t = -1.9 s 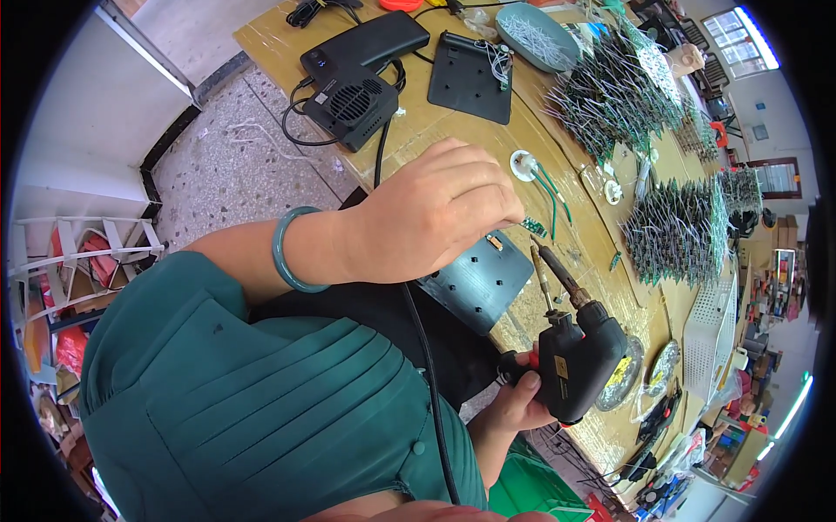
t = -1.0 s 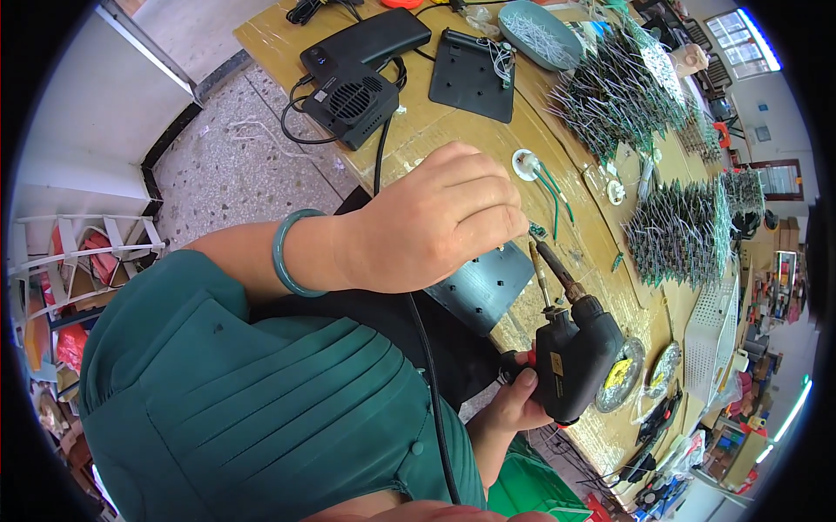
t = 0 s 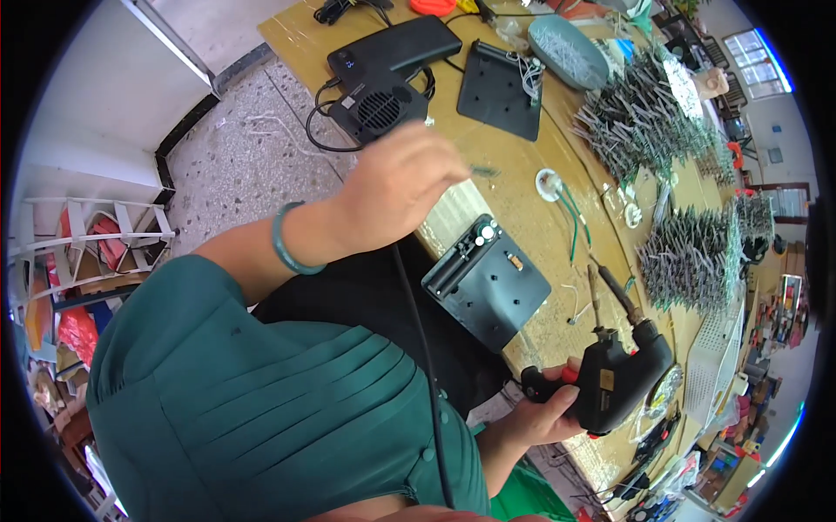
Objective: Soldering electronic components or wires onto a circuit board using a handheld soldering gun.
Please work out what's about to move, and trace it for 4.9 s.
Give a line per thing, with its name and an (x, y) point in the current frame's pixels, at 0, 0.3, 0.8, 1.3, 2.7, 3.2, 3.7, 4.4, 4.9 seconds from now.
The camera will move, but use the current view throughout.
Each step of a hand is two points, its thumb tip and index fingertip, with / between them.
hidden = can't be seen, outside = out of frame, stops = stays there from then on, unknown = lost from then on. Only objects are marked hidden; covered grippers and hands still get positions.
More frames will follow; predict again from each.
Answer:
black soldering gun: (617, 376) (612, 368) (581, 357) (577, 354) (575, 358) (576, 360) (576, 361) (576, 362) (596, 375)
small green circuit board: (485, 171) (499, 167) (531, 215) (532, 221) (529, 233) (530, 235) (532, 236) (532, 238) hidden
left hand: (452, 166)/(463, 159) (464, 184)/(468, 175) (499, 221)/(509, 210) (500, 226)/(510, 216) (508, 214)/(508, 224) (510, 216)/(508, 225) (512, 216)/(510, 225) (513, 218)/(511, 227) (508, 155)/(505, 153)
right hand: (571, 385)/(589, 365) (563, 387)/(584, 364) (532, 374)/(569, 350) (532, 374)/(569, 351) (526, 375)/(564, 353) (531, 377)/(566, 355) (526, 376)/(570, 356) (531, 377)/(572, 357) (547, 385)/(575, 361)

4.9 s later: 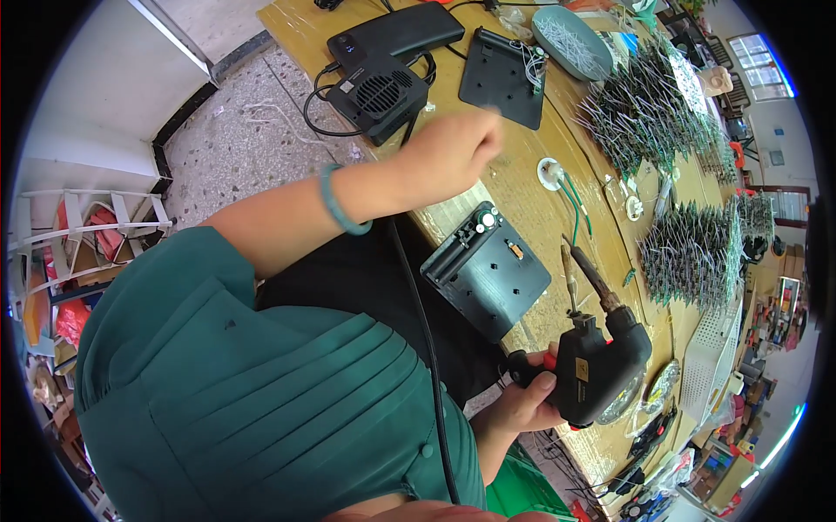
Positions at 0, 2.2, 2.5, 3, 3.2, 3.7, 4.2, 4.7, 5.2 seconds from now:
black soldering gun: (596, 365) (595, 369) (592, 366) (591, 370) (593, 372) (609, 383) (616, 383) stops
small green circuit board: hidden (556, 240) (556, 241) (555, 243) (554, 241) (523, 252) stops
left hand: (506, 143)/(504, 141) (537, 226)/(543, 233) unknown
right hand: (546, 376)/(574, 351) (547, 380)/(573, 355) (546, 378)/(573, 354) (544, 382)/(572, 356) (546, 382)/(572, 360) (576, 392)/(578, 370) (583, 397)/(580, 369) stops

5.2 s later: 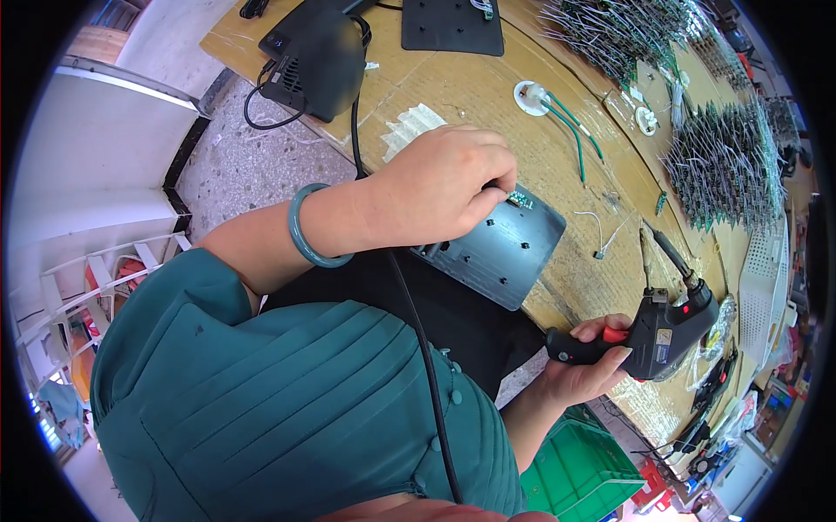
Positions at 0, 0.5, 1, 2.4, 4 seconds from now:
black soldering gun: (664, 333) (665, 332) (664, 332) (590, 309) (583, 307)
right hand: (626, 355)/(623, 321) (627, 355)/(622, 321) (627, 355)/(621, 321) (553, 331)/(577, 314) (534, 329)/(569, 314)

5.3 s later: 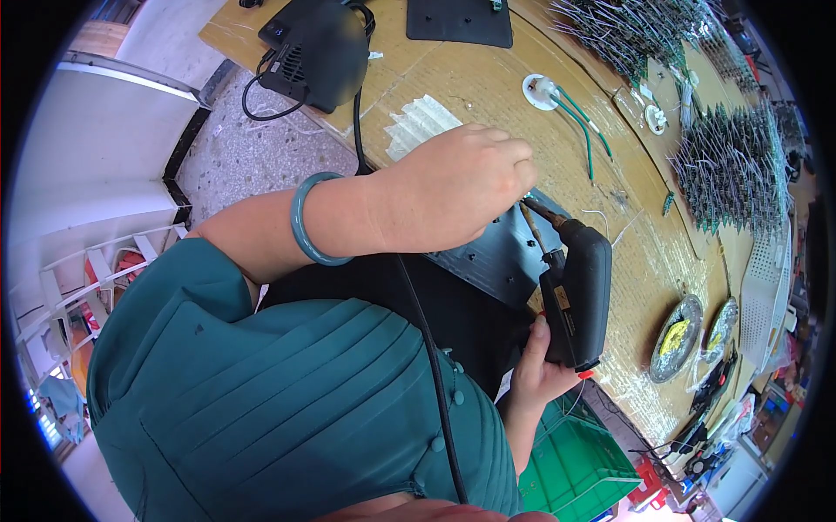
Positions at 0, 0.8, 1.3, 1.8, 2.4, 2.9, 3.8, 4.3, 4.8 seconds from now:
black soldering gun: (575, 298) (580, 299) (585, 302) (576, 298) (579, 306) (571, 302) (573, 300) (592, 303) (608, 307)
right hand: (532, 322)/(566, 308) (535, 323)/(569, 311) (537, 325)/(571, 312) (535, 324)/(569, 309) (533, 326)/(561, 312) (532, 322)/(575, 311) (533, 320)/(574, 310) (547, 324)/(576, 313) (569, 326)/(581, 311)

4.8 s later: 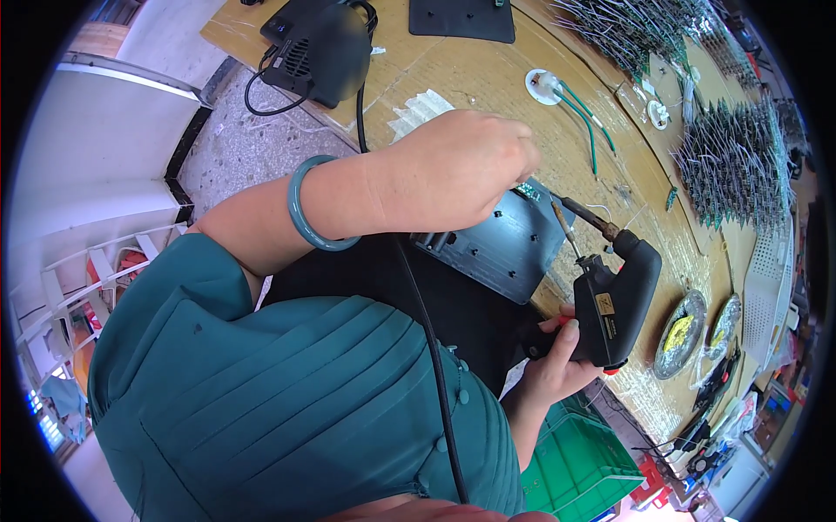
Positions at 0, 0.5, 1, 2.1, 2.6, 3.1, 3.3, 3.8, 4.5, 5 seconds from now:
black soldering gun: (613, 301) (613, 302) (613, 303) (587, 293) (585, 291) (582, 291) (583, 291) (586, 294) (580, 289) (580, 291)

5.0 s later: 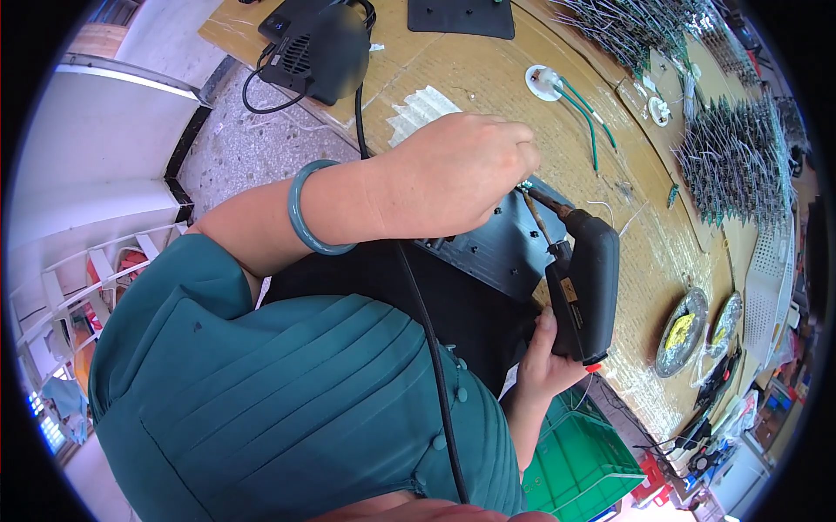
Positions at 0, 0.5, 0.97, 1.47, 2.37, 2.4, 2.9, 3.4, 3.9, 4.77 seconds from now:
black soldering gun: (581, 288) (583, 289) (584, 289) (619, 305) (628, 304) (628, 304) (624, 301) (620, 316) (620, 311) (622, 320)
small green circuit board: (524, 185) (528, 187) (526, 185) (533, 66) (535, 105) (537, 104) (534, 96) (544, 148) (538, 146) (547, 155)
left hand: (507, 178)/(509, 173) (506, 179)/(509, 174) (506, 177)/(509, 172) (502, 76)/(499, 72) (508, 101)/(518, 105) (507, 101)/(520, 106) (495, 93)/(517, 104) (515, 160)/(525, 129) (514, 166)/(522, 139) (518, 141)/(522, 140)

